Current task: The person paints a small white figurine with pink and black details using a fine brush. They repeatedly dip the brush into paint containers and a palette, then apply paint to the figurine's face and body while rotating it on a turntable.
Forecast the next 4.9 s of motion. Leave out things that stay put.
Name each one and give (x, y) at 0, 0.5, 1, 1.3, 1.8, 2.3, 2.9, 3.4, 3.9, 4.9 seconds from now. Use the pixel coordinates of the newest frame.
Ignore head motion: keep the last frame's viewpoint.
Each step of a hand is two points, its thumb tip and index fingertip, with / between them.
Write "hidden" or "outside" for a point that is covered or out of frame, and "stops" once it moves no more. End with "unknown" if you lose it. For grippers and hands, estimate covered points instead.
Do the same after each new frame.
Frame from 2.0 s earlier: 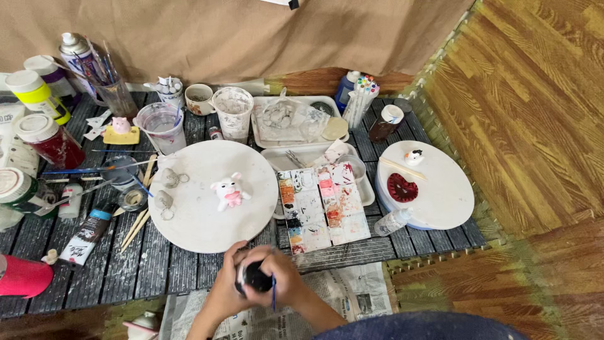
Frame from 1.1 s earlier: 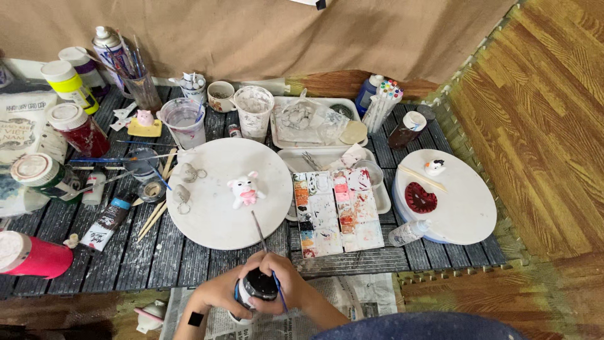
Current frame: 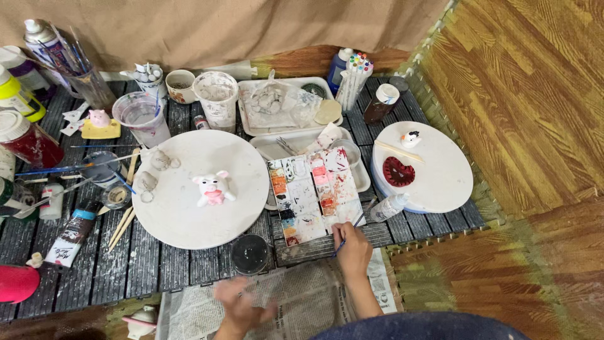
left hand: (274, 296)/(255, 287) (322, 275)/(316, 249) stops

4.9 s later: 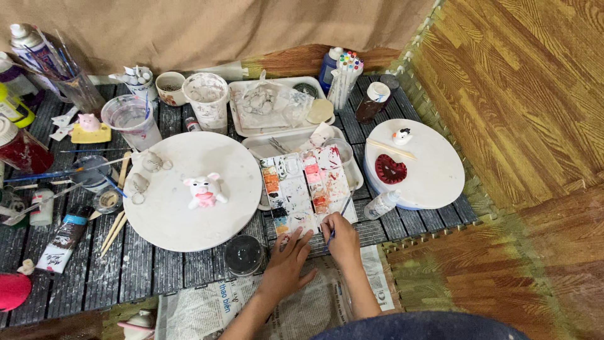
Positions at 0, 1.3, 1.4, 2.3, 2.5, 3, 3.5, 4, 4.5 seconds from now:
blue-handled fine paintbrush: (339, 222) (349, 241) (344, 235) (348, 223) (349, 223) (346, 216) (347, 229) (343, 221) (344, 216)
right hand: (324, 224)/(331, 223) (338, 231)/(345, 234) (334, 228)/(338, 227) (333, 222)/(342, 222) (331, 223)/(342, 224) (331, 224)/(336, 222) (332, 232)/(341, 235) (327, 226)/(333, 224) (326, 219)/(330, 216)

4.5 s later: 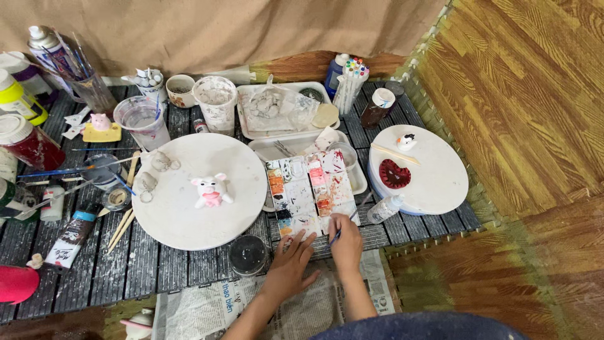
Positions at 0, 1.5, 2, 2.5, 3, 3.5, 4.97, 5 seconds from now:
black jar lid: (248, 253) (248, 253) (248, 253) (248, 253) (248, 253) (248, 253) (293, 224) (293, 223)
blue-handled fine paintbrush: (349, 218) (348, 236) (346, 230) (344, 229) (343, 234) (353, 241) (312, 215) (312, 215)
left hand: (319, 272)/(311, 247) (315, 271)/(312, 246) (315, 271)/(312, 245) (315, 270)/(312, 244) (316, 271)/(311, 244) (313, 274)/(313, 254) (270, 278)/(252, 242) (270, 279)/(253, 242)
right hand: (331, 221)/(335, 217) (332, 237)/(341, 244) (324, 235)/(336, 238) (325, 229)/(335, 233) (327, 231)/(335, 235) (342, 237)/(349, 240) (282, 229)/(299, 223) (283, 228)/(300, 222)

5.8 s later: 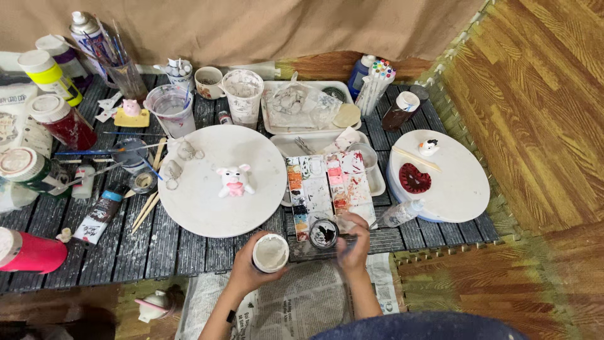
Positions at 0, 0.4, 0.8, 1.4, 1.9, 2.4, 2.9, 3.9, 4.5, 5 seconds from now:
blue-handled fine paintbrush: (347, 236) (349, 261) (325, 265) (358, 235) (355, 258) (320, 253) (292, 260) (320, 250) (391, 244) (387, 240)
right hand: (337, 235)/(349, 229) (358, 253)/(341, 247) (324, 264)/(325, 260) (334, 246)/(345, 242) (354, 258)/(352, 253) (329, 254)/(330, 250) (293, 266)/(295, 261) (335, 247)/(329, 244) (407, 250)/(402, 247) (399, 246)/(394, 242)

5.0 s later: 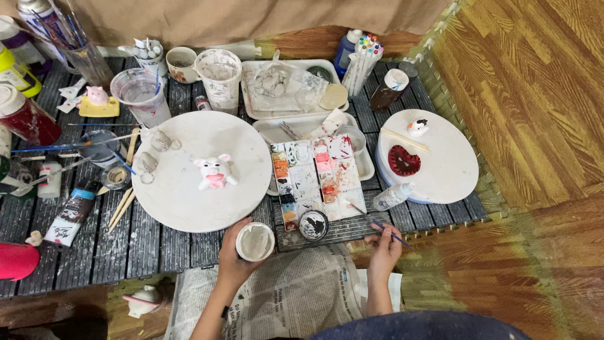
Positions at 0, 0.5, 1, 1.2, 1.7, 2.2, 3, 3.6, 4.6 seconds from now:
blue-handled fine paintbrush: (377, 224) (375, 225) (393, 230) (335, 244) (275, 244) (301, 229) (377, 220) (377, 223) (345, 219)
right hand: (389, 230)/(384, 226) (385, 234)/(382, 229) (399, 236)/(398, 231) (337, 245)/(338, 241) (270, 243)/(275, 240) (315, 221)/(312, 225) (388, 222)/(389, 226) (381, 229)/(386, 229) (325, 241)/(334, 233)

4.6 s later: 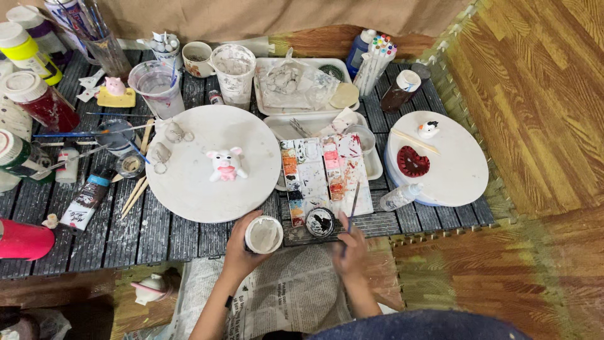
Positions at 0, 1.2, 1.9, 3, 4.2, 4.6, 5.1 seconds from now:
white paint jar: (263, 236) (273, 248) (291, 246) (236, 226) (229, 258) (205, 249) (125, 244)
black jar lid: (320, 222) (290, 240) (308, 226) (248, 201) (237, 252) (206, 239) (109, 233)
blue-handled fine paintbrush: (351, 217) (315, 219) (322, 204) (271, 191) (246, 205) (253, 237) (314, 188)
left hand: (274, 250)/(257, 215) (285, 254)/(275, 220) (284, 231)/(296, 216) (257, 241)/(225, 202) (255, 269)/(236, 230) (232, 251)/(191, 228) (144, 242)/(76, 255)
right hand: (330, 238)/(339, 230) (280, 257)/(304, 237) (300, 234)/(317, 226) (252, 213)/(267, 198) (225, 269)/(246, 238) (249, 238)/(261, 231) (327, 196)/(317, 194)

